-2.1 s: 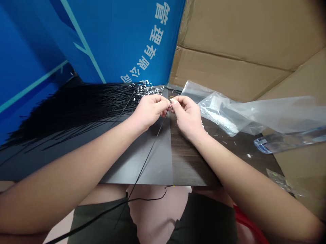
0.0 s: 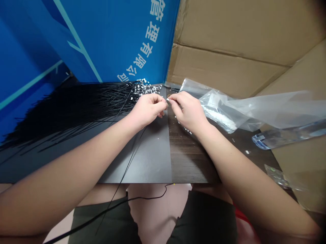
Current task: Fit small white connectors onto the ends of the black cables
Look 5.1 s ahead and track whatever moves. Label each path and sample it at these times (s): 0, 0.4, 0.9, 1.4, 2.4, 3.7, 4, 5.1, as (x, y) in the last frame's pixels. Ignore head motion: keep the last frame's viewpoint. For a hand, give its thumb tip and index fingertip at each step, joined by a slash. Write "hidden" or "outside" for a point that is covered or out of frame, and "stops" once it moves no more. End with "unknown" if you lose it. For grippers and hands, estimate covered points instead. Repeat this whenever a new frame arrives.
thin black cable: (127, 168) (126, 168) (126, 168) (128, 169) (122, 104) hidden hidden hidden
small white connector: (168, 100) (167, 100) (167, 100) (167, 101) (145, 68) hidden hidden hidden
left hand: (167, 107)/(165, 109) (168, 105)/(166, 109) (167, 106)/(165, 109) (167, 106)/(165, 110) (142, 57)/(135, 66) (176, 119)/(176, 124) (173, 115)/(175, 120) (170, 88)/(175, 103)
right hand: (171, 102)/(167, 104) (171, 102)/(167, 104) (171, 103)/(167, 104) (171, 104)/(166, 105) (186, 101)/(183, 103) (174, 90)/(174, 89) (174, 83)/(172, 86) (185, 61)/(186, 70)

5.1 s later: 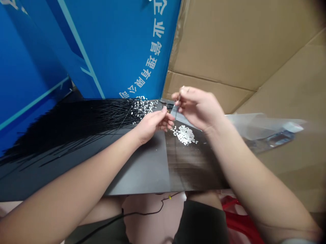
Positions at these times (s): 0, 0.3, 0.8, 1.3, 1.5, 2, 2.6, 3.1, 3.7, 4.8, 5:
thin black cable: (166, 146) (169, 167) (165, 174) (165, 175) (165, 175) (166, 175) (170, 175) (172, 175) (170, 173) (178, 167) (179, 166)
left hand: (168, 108)/(172, 119) (175, 120)/(172, 124) (174, 121)/(171, 125) (175, 122)/(172, 126) (175, 122)/(171, 126) (175, 121)/(171, 126) (174, 120)/(172, 122) (174, 120)/(170, 123) (175, 121)/(170, 125) (172, 128)/(170, 129) (173, 128)/(170, 129)
right hand: (180, 91)/(180, 97) (169, 113)/(170, 117) (168, 114)/(171, 117) (168, 114)/(172, 117) (168, 114)/(172, 117) (169, 114)/(171, 117) (172, 114)/(171, 114) (169, 115)/(171, 116) (168, 116)/(170, 117) (181, 111)/(182, 112) (183, 109)/(183, 111)

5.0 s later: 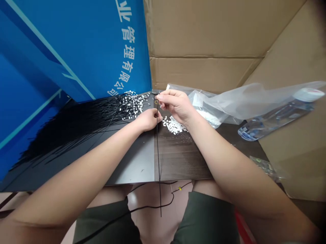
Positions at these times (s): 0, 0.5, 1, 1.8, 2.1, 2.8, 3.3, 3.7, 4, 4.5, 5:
thin black cable: (158, 157) (158, 158) (158, 170) (162, 172) (164, 172) (164, 170) (164, 171) (164, 170) (164, 171) (165, 171) (161, 171)
small white connector: hidden hidden (149, 110) (148, 115) (149, 118) (149, 112) (149, 113) (149, 113) (149, 113) (150, 114) (144, 109)
left hand: (161, 119)/(158, 121) (160, 119)/(157, 121) (148, 112)/(145, 111) (148, 117)/(145, 115) (147, 119)/(146, 115) (148, 113)/(147, 113) (148, 114)/(148, 117) (148, 115)/(148, 118) (148, 115)/(148, 118) (148, 116)/(148, 118) (145, 112)/(143, 113)
right hand: (155, 97)/(159, 99) (154, 99)/(158, 101) (149, 110)/(152, 113) (150, 116)/(152, 117) (150, 119)/(152, 120) (150, 112)/(153, 116) (150, 114)/(153, 117) (150, 114)/(153, 118) (150, 114)/(153, 118) (151, 114)/(154, 118) (145, 113)/(150, 114)

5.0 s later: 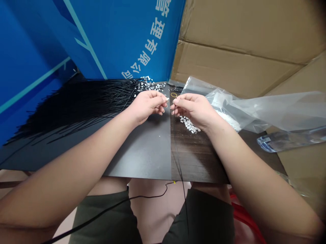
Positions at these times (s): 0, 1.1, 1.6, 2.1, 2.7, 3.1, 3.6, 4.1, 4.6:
thin black cable: (181, 169) (193, 153) (194, 153) (193, 152) (190, 153) (200, 151) stops
right hand: (171, 103)/(174, 105) (168, 111)/(171, 113) stops

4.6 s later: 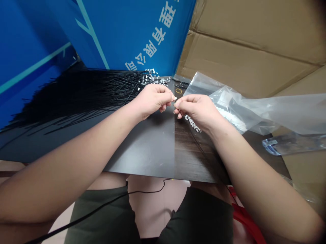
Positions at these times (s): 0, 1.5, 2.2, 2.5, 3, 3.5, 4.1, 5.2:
thin black cable: (206, 152) (163, 158) (164, 159) (163, 161) (161, 160) (155, 156) (154, 160) (153, 161)
right hand: (175, 107)/(176, 107) (181, 99)/(180, 101) (181, 99)/(180, 101) (181, 99)/(180, 101) (183, 98)/(180, 99) (182, 97)/(179, 100) (182, 98)/(176, 100) (181, 99)/(175, 101)

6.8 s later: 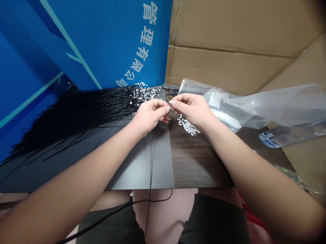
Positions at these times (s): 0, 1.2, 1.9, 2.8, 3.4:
thin black cable: (151, 169) (141, 166) (142, 166) (141, 169) (141, 169)
small white connector: (170, 103) (169, 106) (169, 105) (170, 110) (170, 110)
left hand: (172, 109)/(169, 110) (168, 110)/(166, 113) (169, 111)/(167, 113) (168, 114)/(167, 116) (167, 115)/(166, 117)
right hand: (170, 103)/(172, 106) (169, 107)/(171, 112) (169, 107)/(172, 110) (170, 110)/(173, 114) (170, 113)/(172, 115)

